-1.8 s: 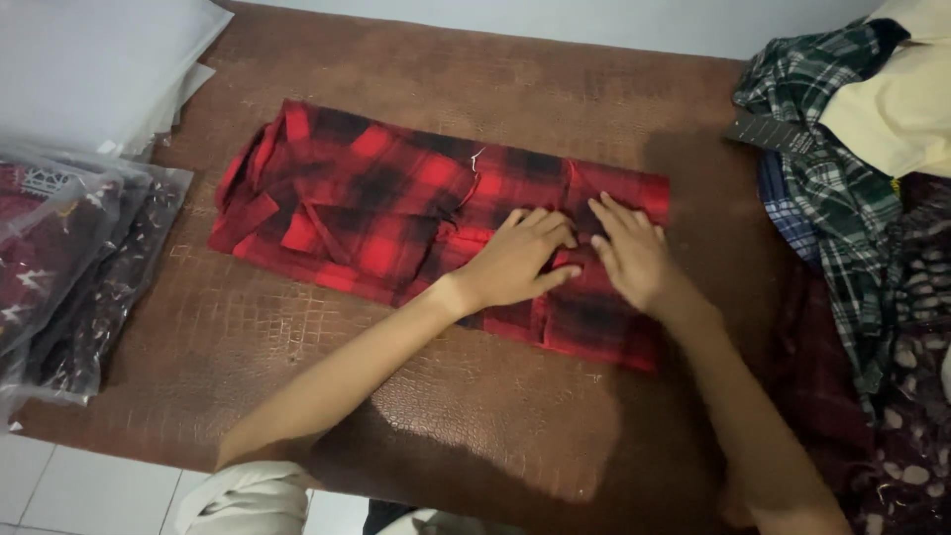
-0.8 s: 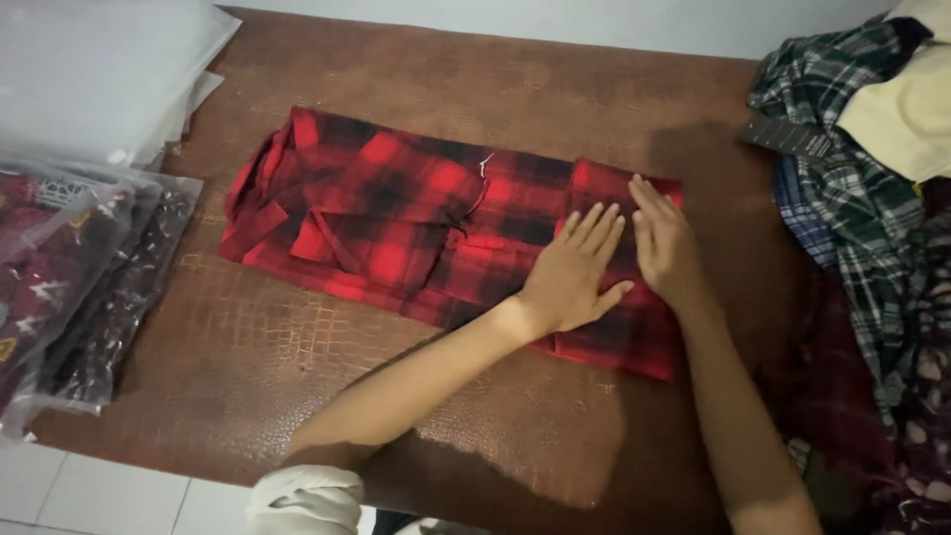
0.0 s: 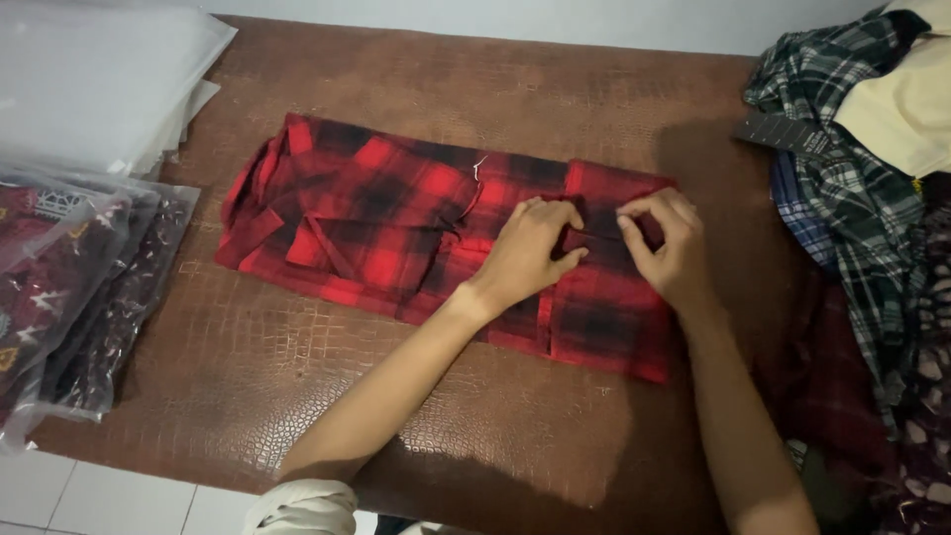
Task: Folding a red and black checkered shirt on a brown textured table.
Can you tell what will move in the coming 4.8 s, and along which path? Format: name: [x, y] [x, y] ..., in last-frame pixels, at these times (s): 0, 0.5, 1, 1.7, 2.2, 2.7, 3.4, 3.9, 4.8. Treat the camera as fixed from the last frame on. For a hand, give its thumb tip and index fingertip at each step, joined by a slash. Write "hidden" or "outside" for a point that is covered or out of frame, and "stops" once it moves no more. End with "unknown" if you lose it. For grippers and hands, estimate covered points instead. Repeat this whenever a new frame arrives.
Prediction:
left hand: [582, 255]/[581, 226] [579, 264]/[578, 233] [630, 316]/[634, 237] [619, 329]/[595, 238] [617, 330]/[593, 244] [643, 406]/[656, 326] [650, 383]/[658, 364] [655, 380]/[662, 357] [666, 178]/[660, 175]
right hand: [619, 219]/[620, 211] [596, 254]/[608, 251] [632, 225]/[622, 202] [583, 203]/[570, 180] [572, 211]/[567, 189] [616, 216]/[613, 180] [665, 179]/[670, 169] [677, 168]/[677, 174] [676, 181]/[677, 173]

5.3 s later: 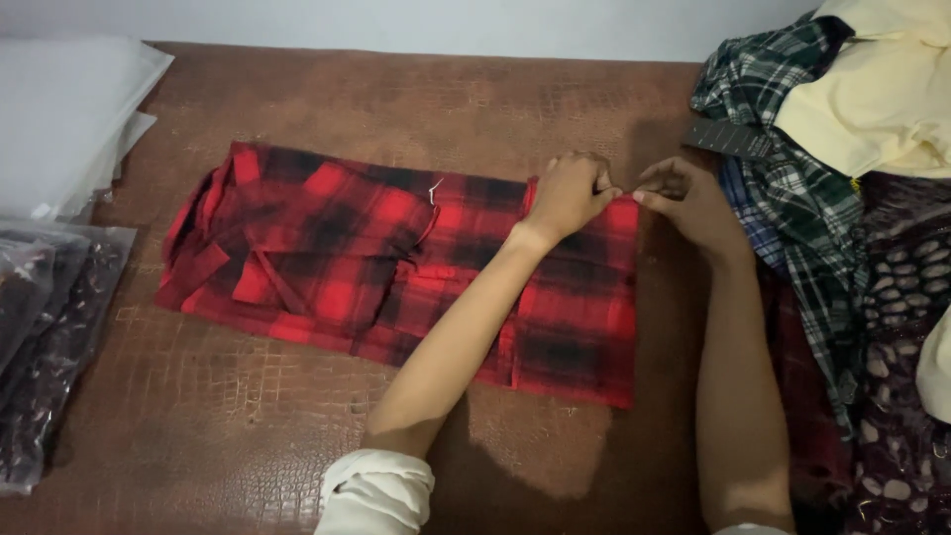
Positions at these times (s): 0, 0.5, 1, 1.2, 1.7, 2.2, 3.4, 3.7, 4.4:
red and black checkered shirt: [407, 273] [404, 276] [407, 277] [409, 278] [410, 279] [451, 275] [412, 278] [367, 279] [438, 291]
left hand: [616, 194]/[604, 195] [601, 193]/[598, 190] [664, 339]/[660, 327] [643, 442]/[649, 398] [636, 407]/[638, 416] [671, 393]/[671, 401] [369, 336]/[372, 344] [244, 331]/[245, 347] [312, 246]/[304, 237]
right hand: [632, 199]/[639, 174] [632, 204]/[638, 176] [638, 191]/[640, 179] [643, 185]/[640, 182] [631, 200]/[644, 208] [664, 191]/[683, 211] [480, 88]/[494, 117] [331, 119]/[346, 131] [476, 225]/[500, 211]

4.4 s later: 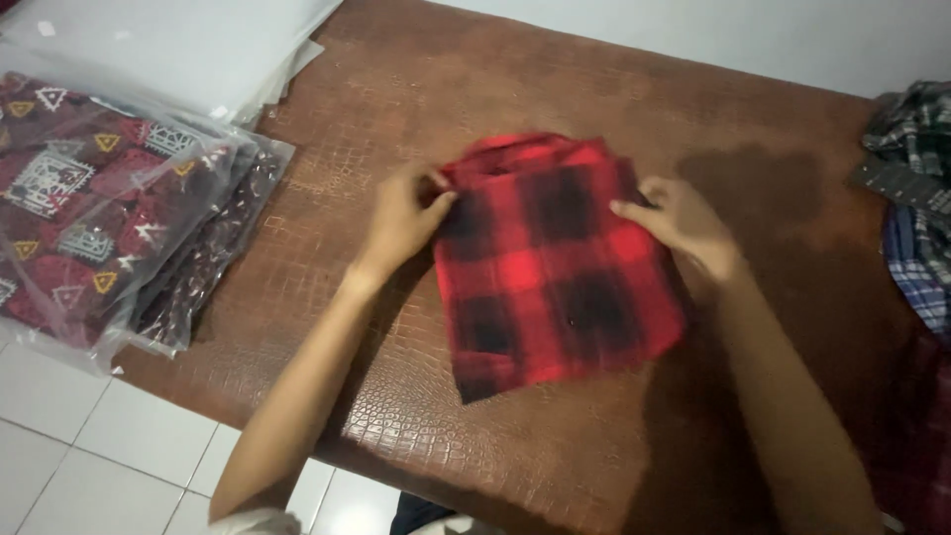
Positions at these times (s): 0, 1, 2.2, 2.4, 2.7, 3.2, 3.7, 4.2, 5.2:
red and black checkered shirt: [556, 265] [608, 276] [606, 266] [614, 262] [628, 259] [632, 258] [633, 261] [624, 257] [636, 256]
left hand: [451, 193]/[446, 183] [591, 174]/[590, 160] [535, 166]/[531, 151] [542, 153]/[536, 140] [549, 163]/[539, 165] [556, 162]/[548, 169] [556, 177]/[550, 180] [655, 233]/[653, 205] [648, 220]/[643, 169]
right hand: [611, 208]/[634, 200] [691, 198]/[704, 185] [713, 203]/[726, 200] [724, 192]/[741, 187] [736, 193]/[750, 200] [738, 205]/[749, 193] [739, 218]/[737, 204] [708, 206]/[737, 188] [667, 205]/[675, 167]

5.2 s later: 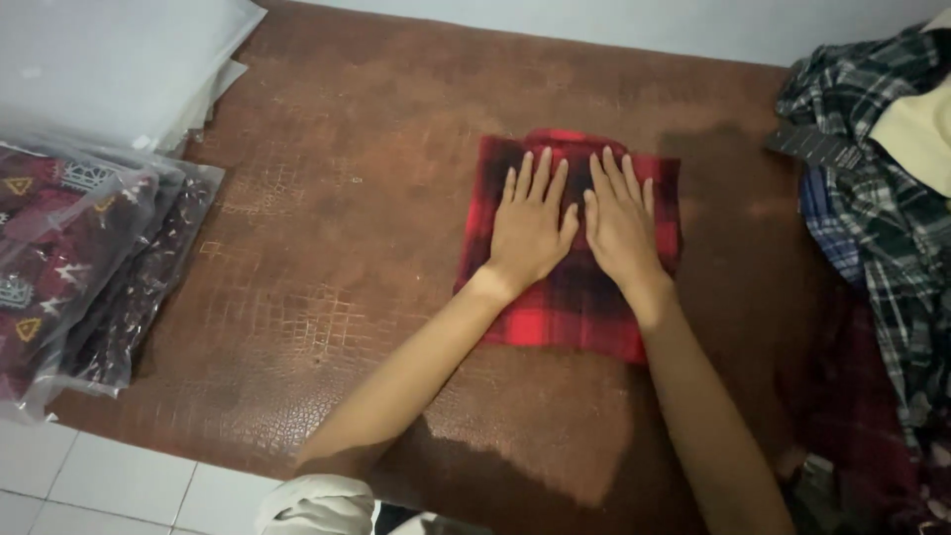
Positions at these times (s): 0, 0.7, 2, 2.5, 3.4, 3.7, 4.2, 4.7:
left hand: [576, 211]/[564, 165] [569, 211]/[558, 167] [571, 216]/[560, 188] [572, 217]/[562, 190] [602, 209]/[598, 161] [573, 211]/[547, 159] [573, 221]/[521, 157] [569, 208]/[510, 150]
right hand: [591, 195]/[594, 160] [673, 189]/[705, 181] [666, 235]/[669, 239] [665, 236]/[671, 244] [647, 218]/[651, 181] [599, 218]/[632, 188] [567, 190]/[613, 157] [599, 176]/[615, 158]

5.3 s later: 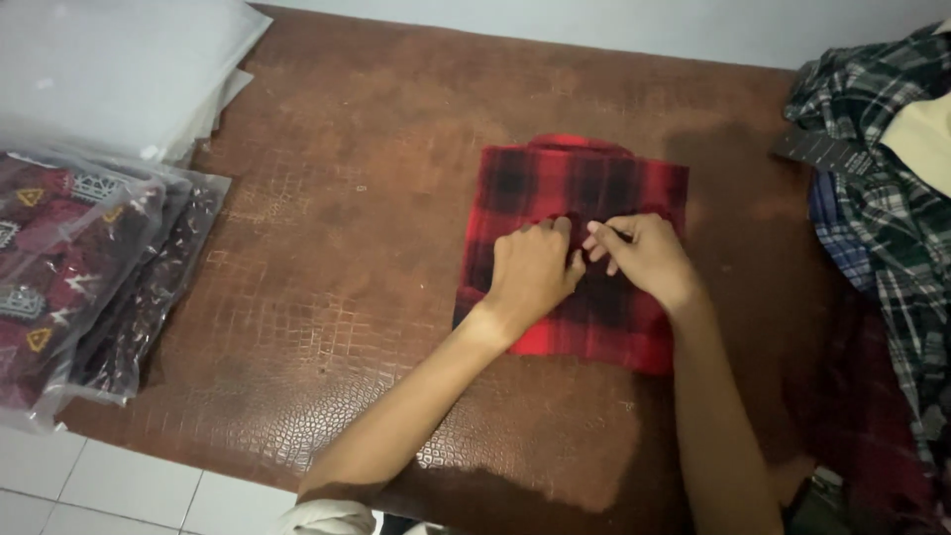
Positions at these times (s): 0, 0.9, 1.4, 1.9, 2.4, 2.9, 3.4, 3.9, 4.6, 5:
red and black checkered shirt: [575, 254] [577, 249] [585, 253] [576, 255] [575, 256] [584, 248] [630, 165] [574, 239] [580, 247] [586, 244]
left hand: [578, 258]/[561, 241] [614, 278]/[589, 206] [589, 253]/[567, 191] [669, 265]/[642, 243] [675, 261]/[637, 237] [669, 212]/[603, 167] [608, 85]/[609, 54] [505, 197]/[487, 188] [523, 154]/[506, 162] [505, 154]/[496, 159]
right hand: [594, 229]/[590, 249] [602, 211]/[591, 174] [602, 212]/[595, 176] [687, 223]/[687, 255] [673, 230]/[680, 227] [681, 211]/[661, 189] [712, 206]/[698, 191] [667, 229]/[673, 218] [675, 168]/[679, 176] [678, 170]/[695, 157]

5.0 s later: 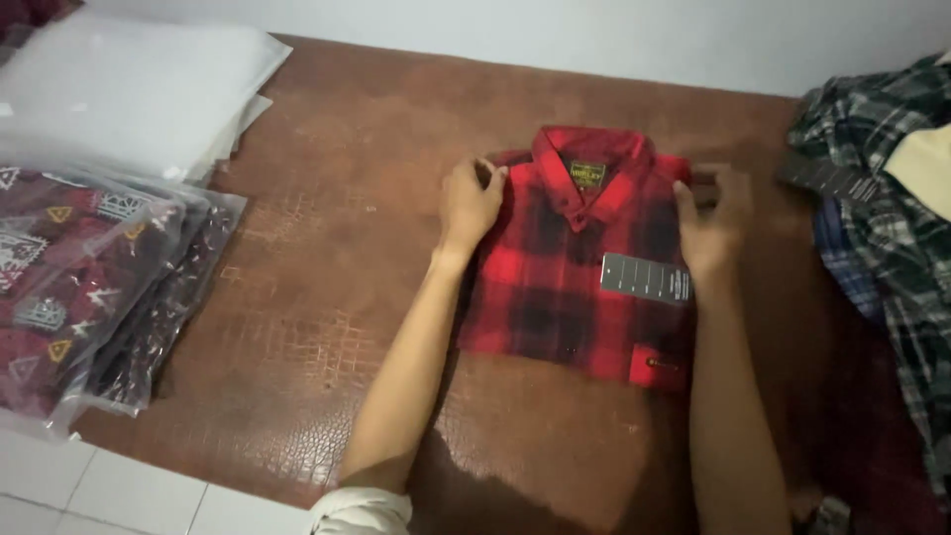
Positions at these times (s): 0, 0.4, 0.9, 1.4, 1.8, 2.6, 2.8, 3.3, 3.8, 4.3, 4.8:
left hand: [501, 168]/[493, 174] [490, 164]/[485, 167] [491, 195]/[481, 194] [491, 210]/[477, 218] [488, 213]/[480, 224] [486, 226]/[469, 230] [488, 224]/[472, 222] [484, 225]/[469, 230] [476, 218]/[469, 227] [478, 205]/[463, 207] [485, 167]/[483, 177]
right hand: [678, 184]/[695, 171] [670, 178]/[681, 173] [662, 197]/[674, 187] [660, 212]/[676, 210] [661, 217]/[676, 225] [657, 243]/[667, 253] [658, 247]/[675, 245] [659, 244]/[667, 257] [674, 232]/[685, 257] [679, 191]/[676, 212] [672, 183]/[673, 197]

